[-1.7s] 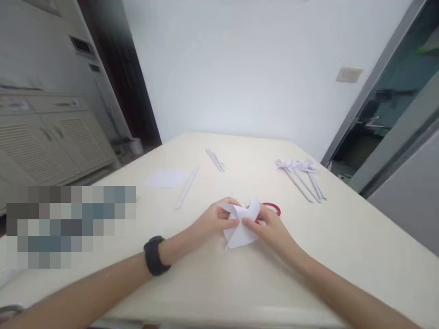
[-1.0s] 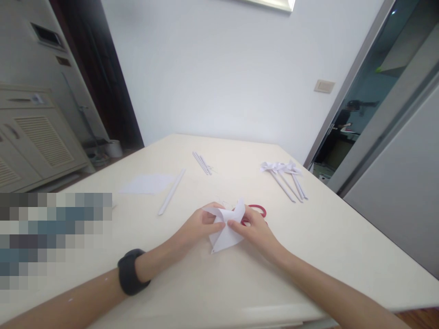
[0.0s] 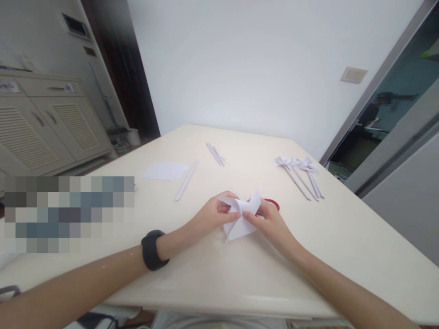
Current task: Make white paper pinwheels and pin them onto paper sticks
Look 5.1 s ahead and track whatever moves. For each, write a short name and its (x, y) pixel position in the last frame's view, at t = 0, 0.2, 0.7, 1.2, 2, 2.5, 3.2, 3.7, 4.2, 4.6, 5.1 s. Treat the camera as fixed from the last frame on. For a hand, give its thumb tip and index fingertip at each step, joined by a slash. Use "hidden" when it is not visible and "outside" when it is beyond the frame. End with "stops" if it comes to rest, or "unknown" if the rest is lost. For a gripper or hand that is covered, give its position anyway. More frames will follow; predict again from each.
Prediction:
white paper pinwheel: (241, 216) (241, 215) (241, 215) (241, 214) (242, 214) (241, 214) (241, 213) (237, 207) (236, 203) stops
left hand: (243, 214)/(241, 205) (243, 214)/(241, 204) (243, 213)/(242, 204) (243, 213)/(243, 203) (243, 213)/(243, 204) (243, 213)/(243, 203) (244, 214)/(243, 203) (237, 206)/(239, 199) (237, 207)/(240, 202) (238, 205)/(238, 199) (239, 210)/(239, 202)
right hand: (246, 212)/(244, 210) (245, 213)/(244, 210) (247, 212)/(243, 209) (247, 212)/(243, 210) (247, 211)/(243, 209) (246, 213)/(241, 210) (247, 212)/(240, 209) (250, 212)/(258, 189) (233, 234)/(232, 227) (241, 221)/(241, 220) (244, 214)/(242, 217)

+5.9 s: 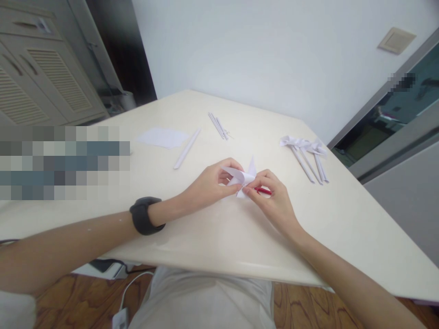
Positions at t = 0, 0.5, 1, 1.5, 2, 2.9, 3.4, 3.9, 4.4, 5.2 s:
white paper pinwheel: (243, 179) (243, 180) (243, 182) (244, 178) (245, 184) (242, 184) (231, 173) (231, 173) (232, 173) (233, 177)
left hand: (242, 186)/(243, 177) (242, 187)/(244, 178) (241, 190)/(247, 178) (242, 185)/(243, 174) (242, 186)/(243, 176) (244, 181)/(242, 173) (231, 173)/(231, 166) (232, 174)/(232, 166) (232, 174)/(233, 168) (231, 176)/(232, 171)
right hand: (246, 188)/(247, 193) (246, 190)/(246, 192) (246, 190)/(247, 194) (248, 187)/(254, 181) (249, 186)/(245, 183) (243, 185)/(242, 181) (247, 141)/(244, 147) (226, 146)/(226, 139) (230, 151)/(229, 147) (244, 155)/(235, 153)

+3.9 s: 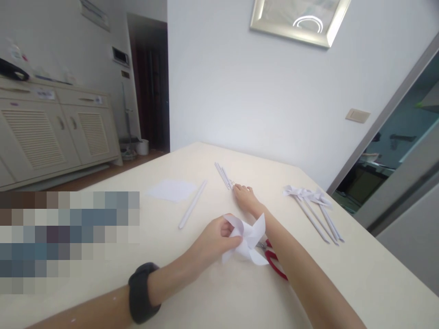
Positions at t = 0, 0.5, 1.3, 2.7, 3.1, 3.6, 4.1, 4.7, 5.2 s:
white paper pinwheel: (245, 239) (246, 240) (245, 241) (247, 243) (251, 254) (251, 257) (248, 256) (247, 260) (245, 258)
small thin pin: hidden hidden hidden (271, 230) (257, 246) (254, 251) hidden hidden hidden
left hand: (246, 241)/(246, 230) (246, 240)/(246, 233) (243, 241)/(244, 233) (248, 243)/(248, 231) (253, 253)/(256, 241) (254, 256)/(260, 243) (250, 257)/(256, 243) (243, 260)/(248, 251) (245, 259)/(247, 248)
right hand: (233, 198)/(233, 190) (237, 203)/(237, 198) (252, 208)/(243, 206) (273, 229)/(267, 227) (264, 243)/(259, 248) (260, 245)/(258, 253) (267, 248)/(257, 256) (265, 254)/(261, 266) (261, 255)/(263, 268)

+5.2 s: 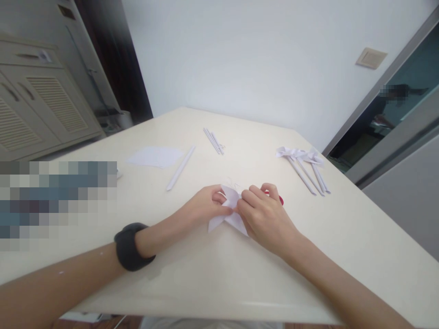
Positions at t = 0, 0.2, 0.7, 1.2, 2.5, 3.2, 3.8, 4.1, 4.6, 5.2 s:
white paper pinwheel: (231, 210) (230, 209) (231, 209) (228, 206) (228, 207) (229, 206) (231, 210) (234, 208) (245, 212) (234, 208)
small thin pin: hidden hidden hidden hidden hidden hidden (236, 206) (244, 196) (262, 188) (241, 204)
left hand: (230, 211)/(233, 202) (232, 211)/(233, 201) (237, 210)/(236, 203) (235, 206)/(232, 202) (237, 210)/(232, 206) (235, 208)/(236, 203) (236, 212)/(238, 204) (234, 211)/(236, 200) (238, 214)/(245, 206) (235, 208)/(243, 197)
right hand: (246, 207)/(247, 216) (248, 205)/(246, 215) (243, 202)/(241, 211) (245, 202)/(228, 204) (241, 213)/(231, 216) (241, 208)/(234, 210) (246, 204)/(238, 209) (252, 196)/(249, 197) (264, 183)/(264, 189) (250, 202)/(246, 206)

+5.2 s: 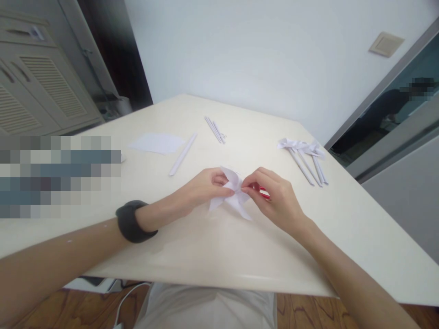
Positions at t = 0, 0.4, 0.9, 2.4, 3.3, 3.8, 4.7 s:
white paper pinwheel: (233, 193) (231, 193) (230, 194) (229, 188) (234, 175) stops
left hand: (234, 193)/(242, 183) (232, 194)/(237, 188) (231, 197)/(235, 190) (225, 191)/(231, 182) (226, 177)/(233, 167) (228, 176)/(235, 163) (229, 177)/(233, 162)
right hand: (249, 188)/(245, 191) (249, 190)/(244, 198) (241, 196)/(240, 203) (242, 199)/(236, 205) (248, 187)/(243, 194) (239, 183)/(236, 186) (239, 184)/(239, 190)

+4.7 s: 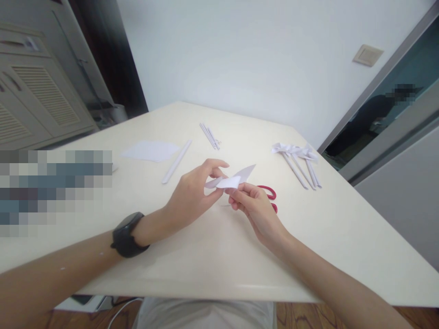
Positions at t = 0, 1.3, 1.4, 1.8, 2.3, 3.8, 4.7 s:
left hand: (223, 184)/(226, 169) (223, 186)/(224, 158) (224, 186)/(225, 158) (223, 187)/(224, 157) (225, 187)/(223, 163) (229, 186)/(226, 167) (234, 190)/(229, 170)
right hand: (232, 191)/(232, 197) (236, 194)/(233, 199) (237, 194)/(234, 200) (242, 195)/(240, 202) (243, 196)/(240, 204) (242, 191)/(239, 191) (239, 196)/(235, 196)

